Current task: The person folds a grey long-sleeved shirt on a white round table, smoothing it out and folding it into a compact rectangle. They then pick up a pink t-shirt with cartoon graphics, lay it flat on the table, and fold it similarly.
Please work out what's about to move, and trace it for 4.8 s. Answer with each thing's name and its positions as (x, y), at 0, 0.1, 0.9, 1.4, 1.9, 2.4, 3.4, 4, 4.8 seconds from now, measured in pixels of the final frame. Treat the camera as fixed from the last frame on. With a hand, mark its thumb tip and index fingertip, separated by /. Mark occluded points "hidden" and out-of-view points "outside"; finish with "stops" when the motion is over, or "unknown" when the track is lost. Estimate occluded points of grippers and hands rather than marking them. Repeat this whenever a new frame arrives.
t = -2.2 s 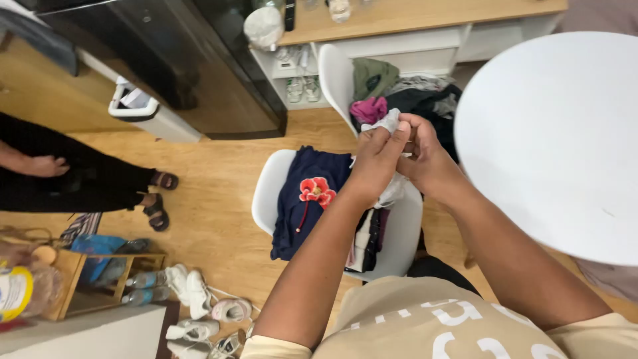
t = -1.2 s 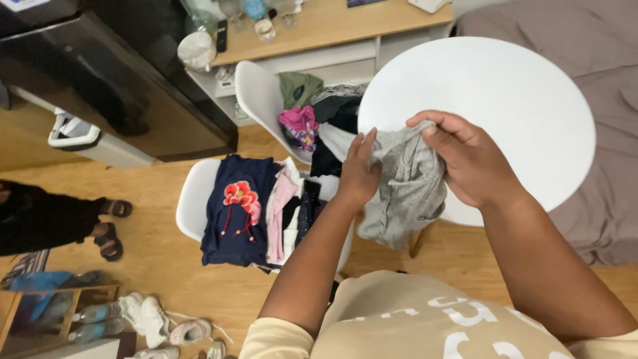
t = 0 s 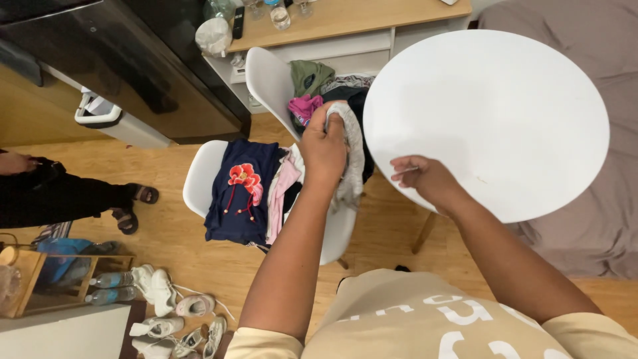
grey long-sleeved shirt: (350, 160) (353, 159) (346, 153) (362, 153) (399, 166) (423, 176) (507, 188) (504, 165) (448, 125)
left hand: (338, 113)/(345, 106) (336, 107)/(344, 99) (266, 105)/(270, 97) (301, 97)/(306, 89) (324, 109)/(325, 102) (362, 112)/(358, 106) (465, 138)/(460, 138) (437, 147)/(422, 160) (373, 157)/(365, 167)
right hand: (404, 176)/(393, 165) (393, 191)/(387, 180) (438, 151)/(430, 150) (441, 168)/(447, 166) (508, 162)/(513, 157) (511, 192)/(520, 175) outside (620, 79)/outside (467, 183)/(480, 165)

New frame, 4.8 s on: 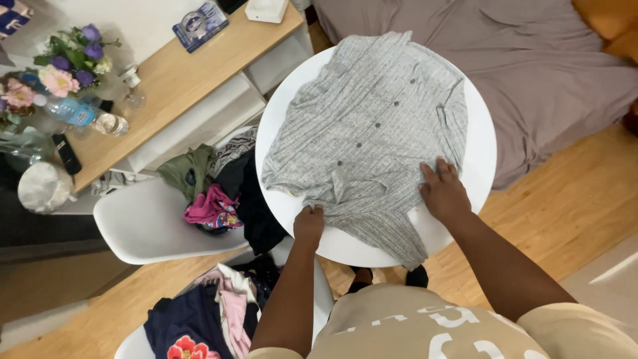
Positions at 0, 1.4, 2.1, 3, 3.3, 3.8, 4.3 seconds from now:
grey long-sleeved shirt: (371, 140) (375, 164) (375, 162) (371, 156) (368, 132) (367, 122) (368, 119)
left hand: (319, 205)/(317, 217) (325, 219)/(307, 191) (317, 202)/(298, 189) (318, 154)/(300, 143) (313, 125)/(297, 115) (307, 115)/(292, 106) (349, 189)/(335, 171)
right hand: (419, 187)/(421, 164) (425, 204)/(425, 182) (436, 197)/(431, 182) (415, 149)/(419, 130) (413, 122)/(416, 104) (408, 105)/(412, 89) (413, 153)/(413, 136)

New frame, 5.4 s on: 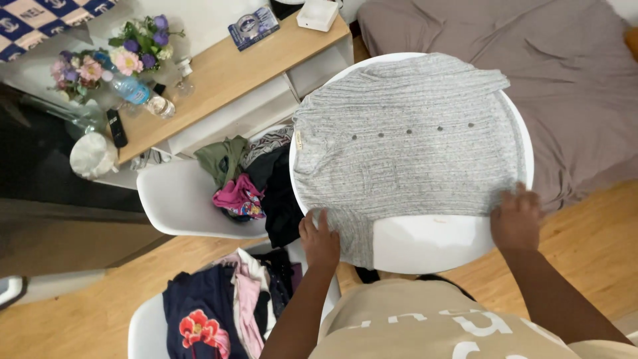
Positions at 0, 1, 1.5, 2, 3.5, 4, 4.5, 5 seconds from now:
grey long-sleeved shirt: (404, 140) (399, 159) (403, 167) (391, 157) (391, 149) (395, 150) stops
left hand: (335, 234)/(324, 210) (331, 261)/(324, 259) (319, 257)/(308, 248) (308, 211)/(299, 200) (315, 219)/(302, 221) (371, 193)/(368, 192) (366, 191)/(356, 176) (358, 192)/(359, 181)
right hand: (499, 208)/(510, 194) (492, 234)/(491, 231) (498, 226)/(497, 222) (485, 203)/(475, 197) (420, 203)/(411, 196) (386, 223)/(390, 194) (434, 196)/(431, 186) (447, 219)/(444, 202)

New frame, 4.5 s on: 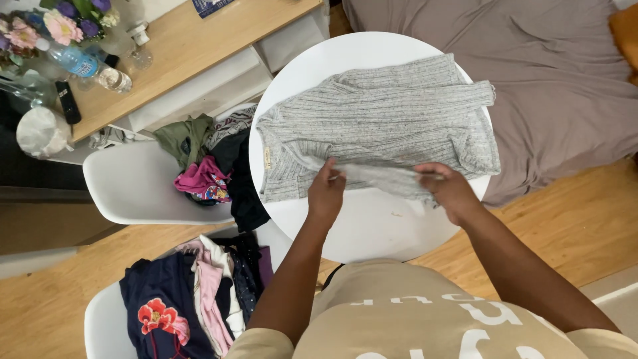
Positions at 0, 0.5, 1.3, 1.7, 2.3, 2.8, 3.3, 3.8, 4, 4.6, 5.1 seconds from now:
grey long-sleeved shirt: (379, 130) (379, 129) (383, 131) (381, 133) (379, 136) (386, 139) (394, 141) (391, 140) (391, 139) (383, 152) (382, 146)
left hand: (344, 176)/(334, 160) (336, 178)/(338, 165) (406, 192)/(404, 187) (403, 199)/(403, 191) (335, 174)/(336, 163) (331, 180)/(333, 177) (361, 186)/(354, 163) (340, 189)/(327, 163) (341, 188)/(328, 162) (340, 198)/(324, 174) (364, 189)/(349, 156)
right hand: (416, 183)/(413, 172) (428, 207)/(425, 190) (422, 186)/(420, 161) (441, 181)/(431, 174) (453, 184)/(460, 170) (476, 172)/(469, 162) (410, 183)/(407, 162) (446, 169)/(458, 151) (452, 173)/(473, 155) (448, 181)/(464, 158) (454, 170)/(476, 136)

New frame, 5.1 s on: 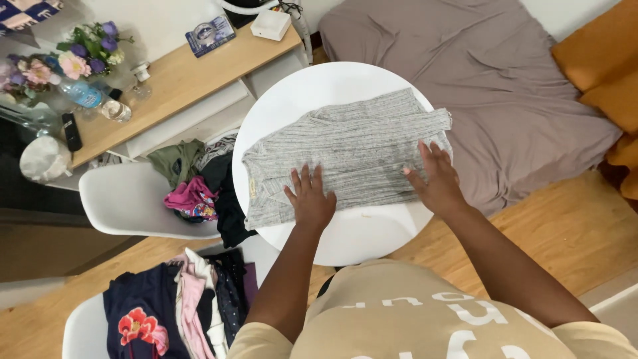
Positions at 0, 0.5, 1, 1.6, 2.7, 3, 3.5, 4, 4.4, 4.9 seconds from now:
grey long-sleeved shirt: (349, 158) (347, 158) (347, 158) (347, 158) (347, 158) (346, 163) (347, 171) (345, 172) (342, 167) (319, 118)
left hand: (331, 195)/(316, 166) (332, 213)/(314, 185) (334, 208)/(317, 177) (307, 195)/(290, 164) (298, 160)/(294, 147) (302, 132)/(305, 125) (317, 131)/(305, 125) (309, 132)/(307, 126) (318, 125)/(312, 142) (269, 121)/(252, 116)
right hand: (405, 172)/(423, 143) (419, 185)/(439, 155) (399, 193)/(413, 158) (369, 185)/(381, 152) (371, 164)/(375, 138) (376, 152)/(373, 135) (382, 157)/(378, 147) (390, 150)/(390, 124) (400, 156)/(401, 145) (409, 141)/(415, 132)

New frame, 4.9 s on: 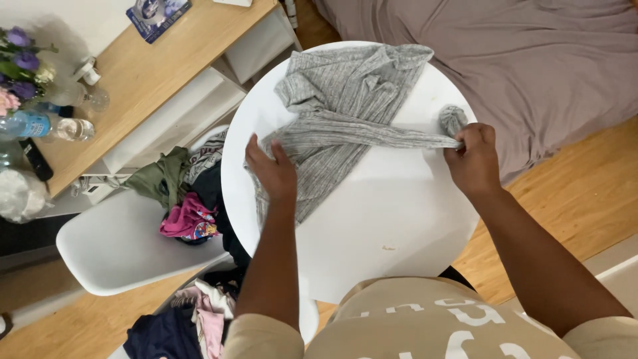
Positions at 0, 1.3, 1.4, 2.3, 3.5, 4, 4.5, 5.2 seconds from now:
grey long-sleeved shirt: (334, 125) (376, 174) (377, 175) (360, 188) (373, 195) (377, 197) (374, 198) (368, 194)
left hand: (275, 141)/(253, 135) (322, 231)/(308, 216) (293, 223)/(282, 214) (252, 181)/(235, 179) (299, 251)/(289, 242) (297, 233)/(296, 236) (308, 248)/(305, 245) (309, 241)/(305, 244)
right hand: (451, 149)/(459, 139) (434, 213)/(446, 195) (437, 212)/(450, 202) (412, 131)/(407, 115) (467, 188)/(468, 172) (333, 228)/(311, 222) (318, 236)/(317, 236) (446, 170)/(449, 156)

